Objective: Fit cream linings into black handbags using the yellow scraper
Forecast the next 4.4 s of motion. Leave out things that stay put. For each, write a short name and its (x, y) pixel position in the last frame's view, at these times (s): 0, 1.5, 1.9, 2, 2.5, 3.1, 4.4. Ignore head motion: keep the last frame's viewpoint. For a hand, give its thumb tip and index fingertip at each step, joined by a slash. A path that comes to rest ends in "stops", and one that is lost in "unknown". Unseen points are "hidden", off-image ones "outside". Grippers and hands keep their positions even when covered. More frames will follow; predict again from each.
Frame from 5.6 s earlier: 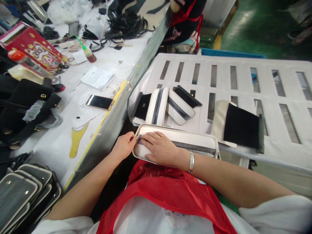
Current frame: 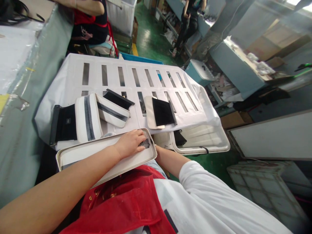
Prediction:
handbag with cream piped rim: (107, 162) (112, 172) (113, 170) (113, 169) (110, 167) (107, 159) (104, 162)
cream lining with grey stripe: (105, 157) (114, 162) (115, 159) (115, 159) (112, 160) (105, 154) (103, 156)
left hand: (145, 147)/(144, 142) (146, 146)/(153, 143) (146, 146)/(154, 142) (146, 146)/(154, 140) (145, 145)/(153, 140) (144, 147)/(148, 143) (144, 147)/(147, 141)

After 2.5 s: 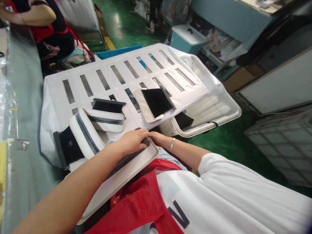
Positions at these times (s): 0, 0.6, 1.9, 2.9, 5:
handbag with cream piped rim: (116, 177) (111, 171) (111, 173) (111, 173) (115, 171)
cream lining with grey stripe: (115, 170) (107, 167) (108, 168) (108, 168) (113, 165)
left hand: (144, 145)/(151, 136) (143, 148)/(147, 142) (144, 147)/(146, 139) (143, 146)/(146, 140) (75, 189)/(71, 198)
right hand: (143, 131)/(143, 138) (151, 140)/(154, 145) (151, 141)/(153, 146) (145, 140)/(150, 138) (142, 139)/(151, 138)

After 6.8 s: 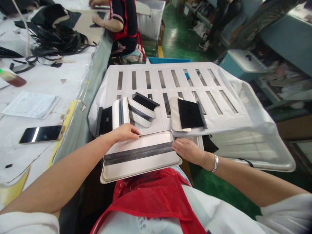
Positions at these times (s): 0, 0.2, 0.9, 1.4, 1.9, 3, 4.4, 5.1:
left hand: (138, 137)/(140, 136) (138, 136)/(139, 137) (140, 139)/(139, 143) (140, 137)/(141, 137) (138, 139)/(140, 138) (150, 135)/(150, 135) (160, 140)/(160, 137) (127, 140)/(134, 128)
right hand: (172, 147)/(175, 149) (172, 147)/(175, 149) (173, 147)/(175, 149) (173, 147)/(175, 149) (173, 147)/(176, 150) (174, 147)/(163, 134) (172, 147)/(163, 135) (167, 142)/(161, 137)

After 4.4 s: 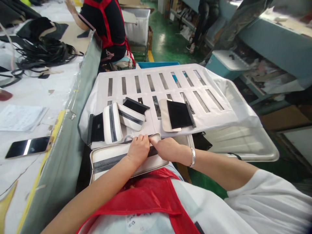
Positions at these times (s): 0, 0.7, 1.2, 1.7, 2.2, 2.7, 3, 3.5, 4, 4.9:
handbag with cream piped rim: (128, 161) (129, 164) (127, 162) (124, 166) (121, 163) (126, 163) (128, 162) (129, 160) (129, 161) (126, 162)
left hand: (148, 143)/(148, 139) (115, 145)/(122, 133) (98, 149)/(107, 145) (100, 150)/(106, 151) (105, 154)/(108, 151) (108, 154)/(111, 148) (110, 156)/(113, 147) (128, 149)/(131, 140) (121, 153)/(123, 143) (123, 180)/(125, 177)
right hand: (159, 148)/(150, 138) (152, 144)/(147, 139) (116, 144)/(118, 143) (116, 147)/(119, 147) (114, 153)/(111, 147) (123, 152)/(122, 148) (133, 142)/(131, 142) (138, 141)/(142, 137) (138, 141)/(141, 137) (134, 174)/(140, 174)

